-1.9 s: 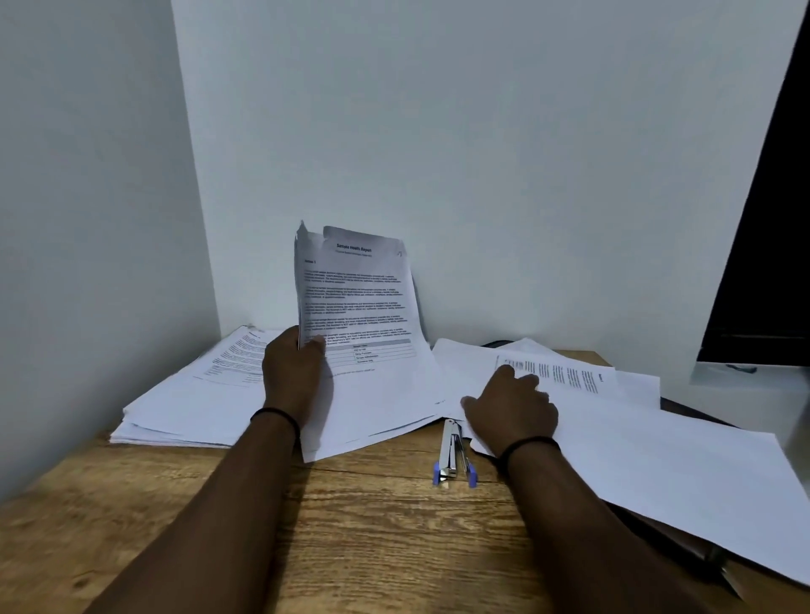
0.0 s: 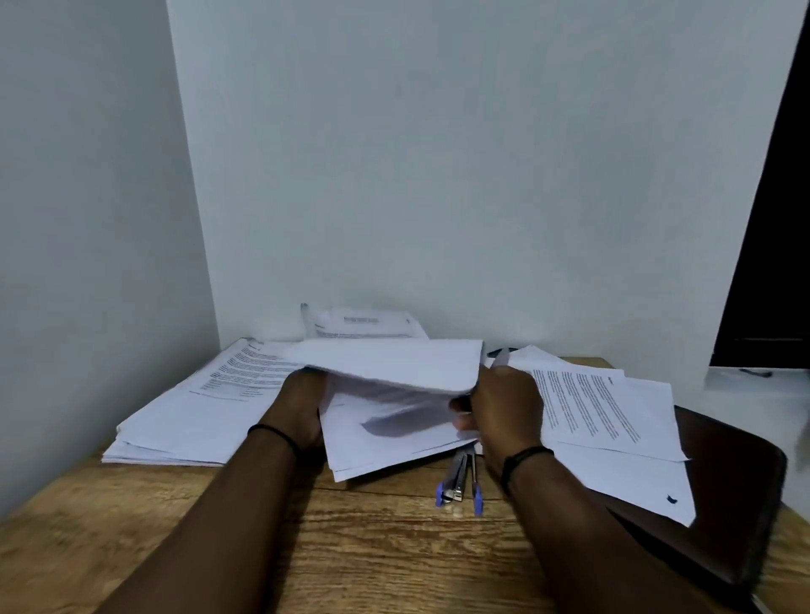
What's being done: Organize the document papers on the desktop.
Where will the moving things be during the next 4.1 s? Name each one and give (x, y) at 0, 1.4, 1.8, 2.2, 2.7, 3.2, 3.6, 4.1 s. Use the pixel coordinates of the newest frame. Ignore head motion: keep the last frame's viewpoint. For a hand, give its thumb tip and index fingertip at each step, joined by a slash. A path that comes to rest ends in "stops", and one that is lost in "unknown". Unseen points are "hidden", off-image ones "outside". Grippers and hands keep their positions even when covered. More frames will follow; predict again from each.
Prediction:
bundle of printed papers: (386, 411) (378, 428) (391, 464) (384, 431) (376, 396) (345, 373) (377, 392) (398, 489)
printed paper sheet: (392, 362) (495, 383) (404, 321) (399, 408) (377, 381) (341, 358) (378, 375) (398, 470)
printed paper sheet: (576, 405) (576, 405) (576, 405) (576, 405) (576, 405) (572, 401) (511, 324) (391, 368)
left hand: (335, 360)/(350, 360) (372, 366)/(383, 362) (352, 374)/(375, 373) unknown
right hand: (473, 363)/(460, 384) (432, 384)/(430, 395) (482, 358)/(456, 349) (496, 372)/(462, 358) (507, 385)/(497, 360) (465, 402)/(480, 410) (537, 354)/(528, 336) (455, 383)/(424, 384)

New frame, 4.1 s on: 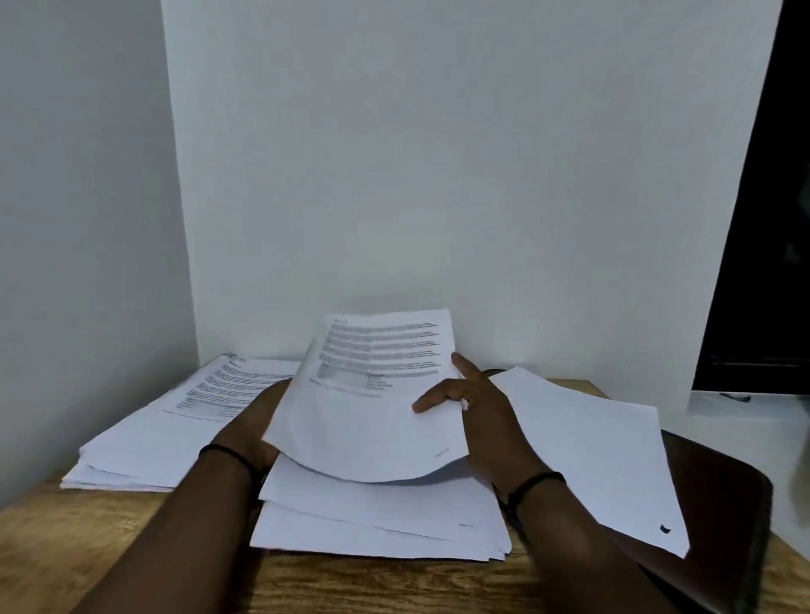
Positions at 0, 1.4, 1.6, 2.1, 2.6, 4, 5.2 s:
bundle of printed papers: (380, 519) (250, 420) (251, 400) (241, 379) (250, 424) hidden hidden
printed paper sheet: (373, 392) (114, 489) (112, 456) (208, 382) (241, 420) (185, 417) (185, 417)
printed paper sheet: hidden hidden hidden (369, 404) (354, 394) (365, 320) (373, 422)
printed paper sheet: (589, 449) (589, 449) (589, 449) (589, 449) (589, 449) (589, 449) (567, 447)
left hand: (308, 378)/(325, 381) (180, 404)/(197, 375) (174, 389)/(187, 367) (166, 371)/(167, 378) (224, 399)/(212, 391) (336, 343)/(309, 323) (331, 410)/(333, 410)
right hand: (441, 406)/(409, 406) (293, 452)/(314, 403) (286, 447)/(307, 403) (289, 387)/(311, 379) (318, 403)/(320, 410) (449, 330)/(450, 300) (479, 418)/(490, 409)

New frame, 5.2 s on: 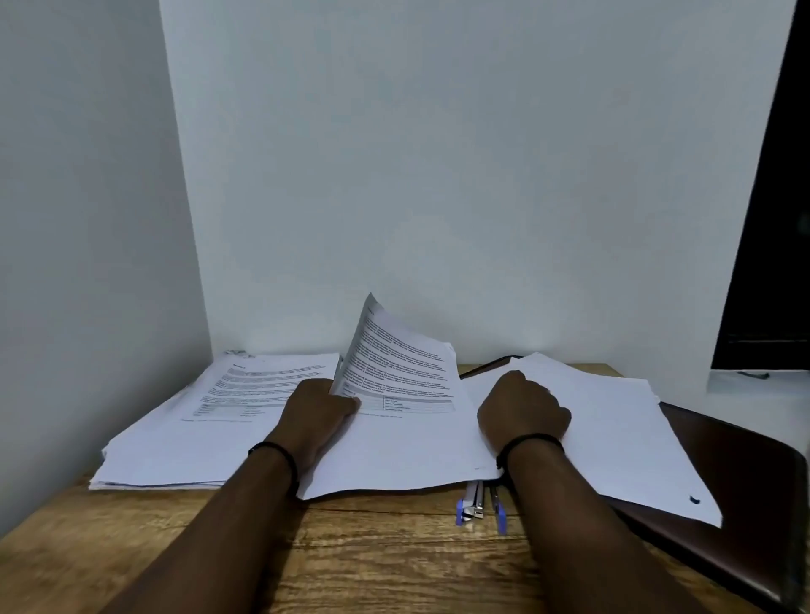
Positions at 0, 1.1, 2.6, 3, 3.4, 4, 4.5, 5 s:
printed paper sheet: (399, 411) (327, 469) (377, 416) (367, 429) (367, 380) (343, 487) hidden hidden
printed paper sheet: (595, 430) (395, 346) (416, 362) (387, 372) (415, 304) (397, 374) (348, 352) (340, 357)
printed sheet with torn corner: hidden (594, 406) (594, 406) (594, 406) (594, 406) (594, 406) (557, 406) (519, 359)
left hand: (355, 402)/(356, 402) (357, 377)/(377, 386) (310, 358)/(333, 364) (311, 352)/(330, 357) (338, 368)/(349, 343) (360, 377)/(361, 368) (291, 342)/(303, 346) (287, 352)/(298, 349)
right hand: (504, 404)/(513, 395) (460, 343)/(464, 339) (509, 376)/(494, 382) (461, 391)/(459, 388) (412, 384)/(427, 367) (381, 395)/(370, 362) (473, 422)/(492, 398) (507, 357)/(504, 327)

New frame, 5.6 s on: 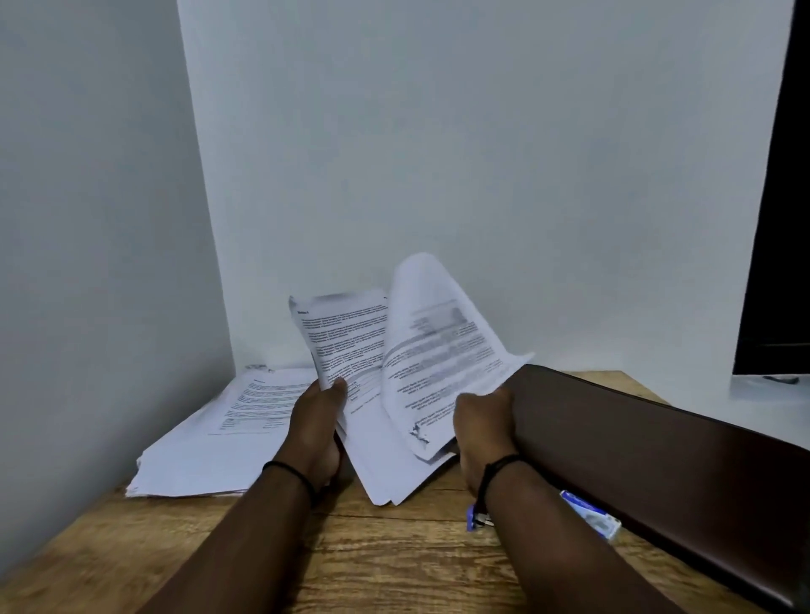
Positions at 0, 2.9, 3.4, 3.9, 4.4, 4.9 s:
printed sheet with torn corner: (437, 354) (416, 417) (413, 409) (329, 368) hidden hidden
left hand: (343, 383)/(351, 375) (331, 344)/(378, 366) (348, 367)/(355, 358) (304, 295)/(312, 273) (255, 316)/(281, 297) (270, 364)/(279, 346)
right hand: (474, 393)/(467, 380) (462, 369)/(485, 356) (442, 352)/(448, 343) (425, 307)/(438, 282) (400, 353)/(412, 322) (382, 397)/(392, 362)

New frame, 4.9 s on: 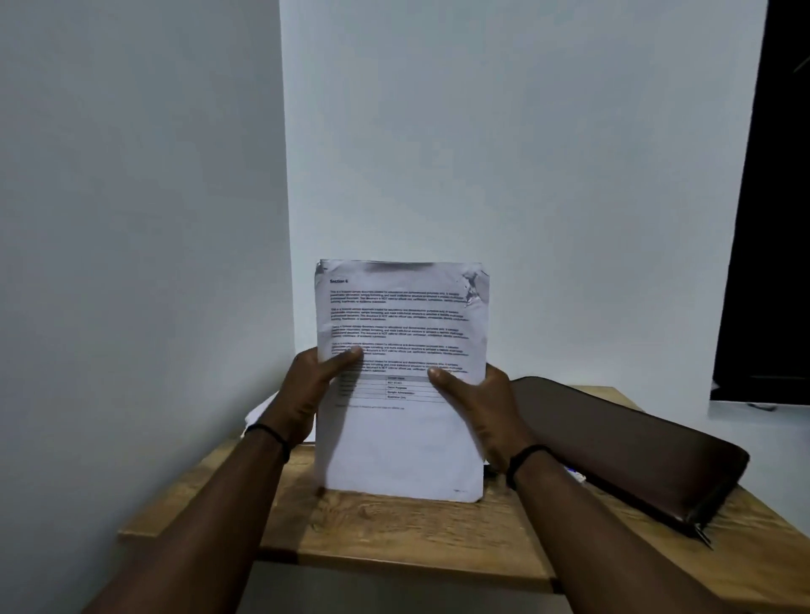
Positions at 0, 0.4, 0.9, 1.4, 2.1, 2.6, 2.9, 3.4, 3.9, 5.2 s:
thick pile of printed papers: (259, 415) (259, 415) (259, 415) (259, 415) (348, 360) (366, 370) (360, 384) (358, 407) (338, 405) (344, 397)
printed sheet with torn corner: (401, 380) (392, 371) (368, 394) (335, 403) (349, 364) (370, 375) (366, 387) (359, 408) (338, 406) (344, 395)
left hand: (365, 348)/(364, 340) (358, 365)/(358, 366) (337, 391)/(345, 398) (309, 393)/(285, 398) (315, 365)/(320, 350) (334, 317)/(336, 307) (328, 305)/(331, 295) (330, 408)/(335, 402) (303, 401)/(294, 406) (310, 441)/(302, 395)
right hand: (431, 373)/(436, 354) (428, 389)/(431, 375) (406, 406)/(404, 394) (378, 403)/(400, 403) (379, 369)/(379, 370) (408, 328)/(411, 315) (402, 326)/(412, 314) (387, 404)/(396, 394) (387, 401)/(398, 395) (350, 434)/(373, 406)

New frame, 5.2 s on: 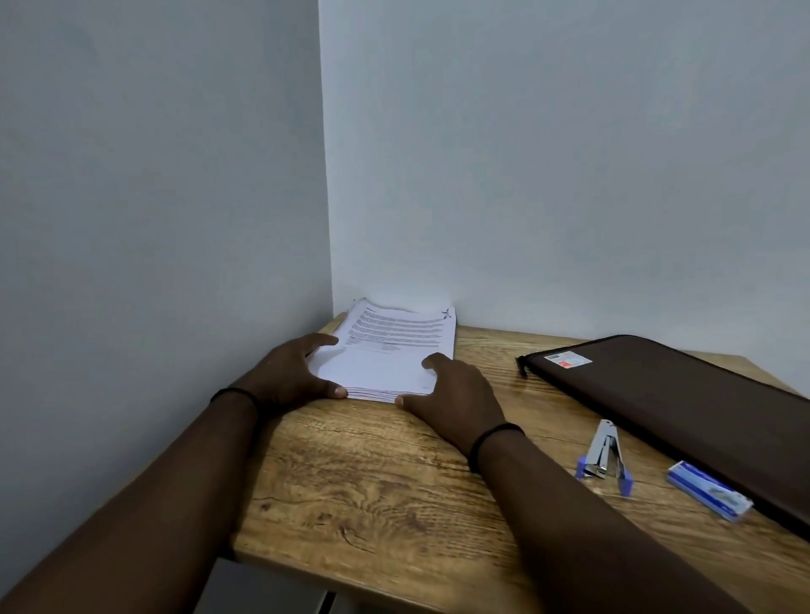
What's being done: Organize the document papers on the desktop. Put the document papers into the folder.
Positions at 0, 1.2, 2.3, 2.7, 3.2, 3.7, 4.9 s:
silver and blue stapler: (605, 456) (605, 456) (605, 456) (605, 454) (606, 452) (589, 441) (644, 403)
small blue staple box: (709, 490) (709, 490) (709, 490) (709, 490) (654, 466) (643, 466) (740, 432)
brown zippered folder: (683, 411) (683, 411) (683, 411) (683, 411) (683, 411) (683, 411) (650, 407)
left hand: (346, 397)/(338, 339) (362, 403)/(337, 350) (370, 420)/(344, 346) (564, 452)/(528, 403) (608, 460)/(581, 444) (590, 454)/(554, 439) (684, 423)/(607, 381)
right hand: (396, 396)/(425, 361) (426, 412)/(460, 384) (433, 392)/(469, 358) (605, 442)/(605, 428) (691, 473)/(662, 464) (662, 481)/(655, 459) (762, 434)/(783, 434)

